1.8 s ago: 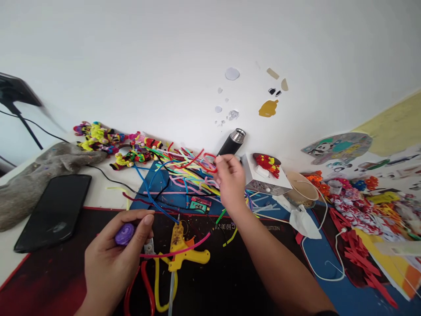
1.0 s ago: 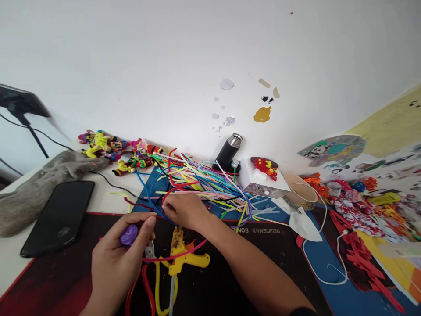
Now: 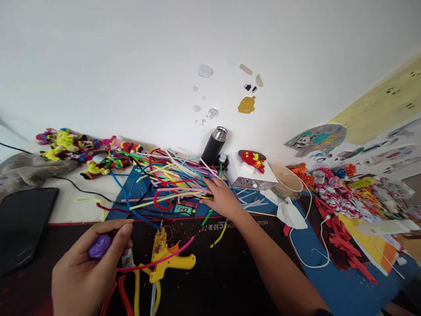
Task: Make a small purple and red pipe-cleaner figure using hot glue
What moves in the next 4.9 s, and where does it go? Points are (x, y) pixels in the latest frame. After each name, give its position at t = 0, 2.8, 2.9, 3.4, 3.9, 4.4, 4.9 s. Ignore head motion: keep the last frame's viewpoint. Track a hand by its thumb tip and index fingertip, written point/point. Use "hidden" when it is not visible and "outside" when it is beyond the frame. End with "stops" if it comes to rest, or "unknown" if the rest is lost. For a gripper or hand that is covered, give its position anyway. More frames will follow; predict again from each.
purple pipe-cleaner figure: (99, 247) hidden (103, 244) (101, 246) (101, 249) (103, 252) (108, 249)
black pipe cleaner: hidden (204, 186) (204, 189) (200, 187) (207, 179) (217, 198) (221, 209)
right hand: (201, 200)/(201, 178) (213, 186)/(211, 184) (207, 193)/(205, 191) (207, 193)/(204, 190) (216, 183)/(216, 183) (231, 202)/(235, 208) (237, 216)/(237, 220)

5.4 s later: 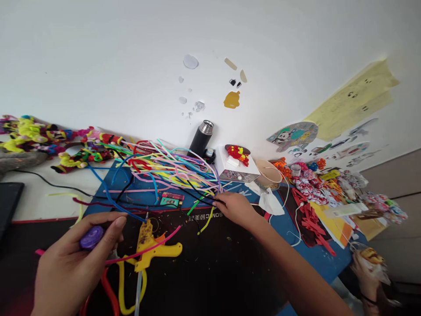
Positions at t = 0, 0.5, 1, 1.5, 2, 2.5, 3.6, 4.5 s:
purple pipe-cleaner figure: (92, 237) (91, 236) (88, 239) (92, 236) (94, 235) (107, 216) (111, 217) (104, 218)
pile of multicolored pipe cleaners: (174, 168) (174, 166) (168, 163) (176, 168) (177, 170) (176, 170) (173, 172) (165, 166)
left hand: (123, 221)/(119, 217) (121, 220)/(118, 216) (120, 222)/(120, 220) (123, 221)/(121, 219) (127, 219)/(125, 218) (126, 215)/(124, 197) (129, 210)/(131, 203) (122, 209)/(124, 203)
right hand: (215, 202)/(214, 201) (201, 185)/(200, 173) (194, 168)/(197, 172) (203, 166)/(201, 165) (207, 180)/(207, 180) (208, 179)/(208, 182) (209, 185)/(208, 187) (175, 174)/(172, 173)

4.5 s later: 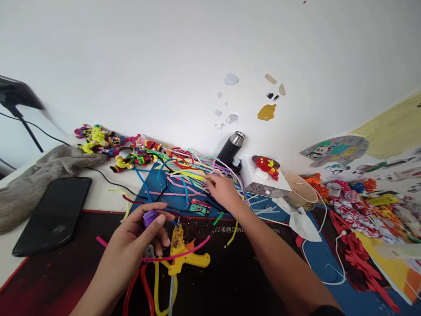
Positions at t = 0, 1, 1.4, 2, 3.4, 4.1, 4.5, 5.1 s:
purple pipe-cleaner figure: (151, 219) (152, 221) (154, 220) (154, 225) (138, 224) (134, 223) (123, 226) (151, 227)
bent red pipe cleaner: (182, 161) (182, 161) (182, 161) (167, 203) (146, 193) (141, 190) (124, 187) (166, 182)
looped red pipe cleaner: (180, 153) (180, 153) (180, 153) (180, 153) (181, 167) (157, 177) (160, 198) (182, 201)
left hand: (166, 213)/(165, 206) (169, 216)/(169, 209) (168, 215)/(169, 209) (173, 214)/(173, 217) (154, 209)/(152, 218) (152, 205)/(149, 214) (143, 208)/(148, 214) (166, 217)/(166, 219)
right hand: (203, 181)/(201, 180) (195, 171)/(194, 173) (193, 176)/(195, 180) (177, 220)/(185, 222) (189, 170)/(189, 171) (167, 168)/(170, 174) (171, 186)/(178, 192) (197, 180)/(202, 188)

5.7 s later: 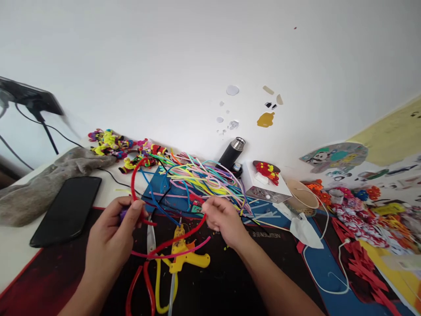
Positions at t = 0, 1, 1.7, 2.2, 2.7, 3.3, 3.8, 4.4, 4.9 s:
purple pipe-cleaner figure: (124, 216) (167, 231) (162, 228) (144, 224) (147, 223) (150, 224) (151, 222) (155, 226) (156, 227)
bent red pipe cleaner: (134, 179) (183, 192) (184, 183) (156, 182) (160, 179) (163, 180) (164, 178) (169, 180) (169, 181)
looped red pipe cleaner: (184, 235) (188, 208) (170, 196) (141, 185) (146, 181) (150, 183) (153, 180) (157, 185) (158, 185)
pile of multicolored pipe cleaners: (206, 181) (206, 181) (206, 181) (206, 181) (206, 181) (206, 181) (198, 175) (197, 180) (197, 181)
left hand: (144, 202)/(143, 210) (182, 223)/(180, 233) (177, 222)/(179, 221) (161, 209)/(158, 221) (164, 210)/(162, 223) (167, 212)/(165, 224) (172, 211)/(166, 229) (177, 218)/(171, 229) (176, 219)/(171, 226)
right hand: (204, 203)/(209, 210) (193, 185)/(193, 195) (177, 195)/(174, 206) (183, 165)/(178, 175) (180, 177)/(180, 175) (181, 172)/(178, 172) (195, 163)/(198, 161) (191, 177)/(191, 175) (187, 190)/(188, 180)

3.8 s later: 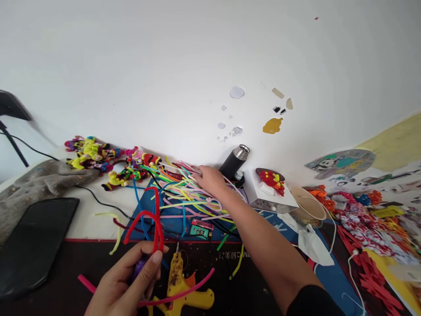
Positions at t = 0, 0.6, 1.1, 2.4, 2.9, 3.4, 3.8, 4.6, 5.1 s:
purple pipe-cleaner figure: (139, 268) (145, 271) (146, 272) hidden hidden hidden (146, 274) (128, 266) hidden
bent red pipe cleaner: (157, 202) (164, 203) (163, 204) hidden hidden hidden (165, 204) (138, 211) (153, 219)
looped red pipe cleaner: (140, 216) (145, 220) (146, 220) hidden hidden hidden (145, 223) (125, 214) (138, 224)
long red pipe cleaner: (184, 167) (184, 167) (184, 167) (192, 169) (189, 167) (193, 158) (196, 161) hidden (140, 278)
light pink pipe cleaner: hidden hidden hidden hidden hidden (188, 158) (192, 155) (162, 224) (174, 219)
pile of multicolored pipe cleaners: (197, 189) (196, 197) (197, 200) (194, 197) stops
left hand: (167, 253)/(160, 269) (173, 259)/(165, 269) (172, 260)/(166, 263) unknown
right hand: (193, 174)/(196, 170) (189, 191)/(189, 187) (185, 206)/(186, 193) (200, 172)/(197, 172) (194, 177)/(195, 175) (198, 164)/(198, 167) (198, 158)/(202, 165) (166, 242)/(167, 244) (163, 291)/(159, 288)

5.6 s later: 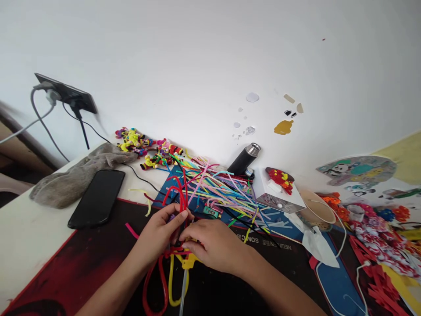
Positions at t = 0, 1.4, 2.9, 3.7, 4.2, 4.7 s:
purple pipe-cleaner figure: hidden hidden (169, 239) (155, 216) (150, 212) (135, 204)
bent red pipe cleaner: (180, 188) (213, 172) (207, 169) stops
looped red pipe cleaner: (170, 190) (197, 187) (198, 162) stops
long red pipe cleaner: (185, 197) (201, 215) (197, 203) (180, 214) (179, 216) (161, 203)
left hand: (193, 209)/(188, 218) (191, 212)/(189, 210) (188, 208)/(190, 204) (169, 196)/(164, 198) (161, 190)/(155, 195) (146, 182)/(141, 190)
right hand: (182, 246)/(178, 245) (208, 195)/(203, 207) (200, 207)/(210, 231) (206, 232)/(209, 255) (216, 245)/(218, 269) (248, 241)/(246, 265)

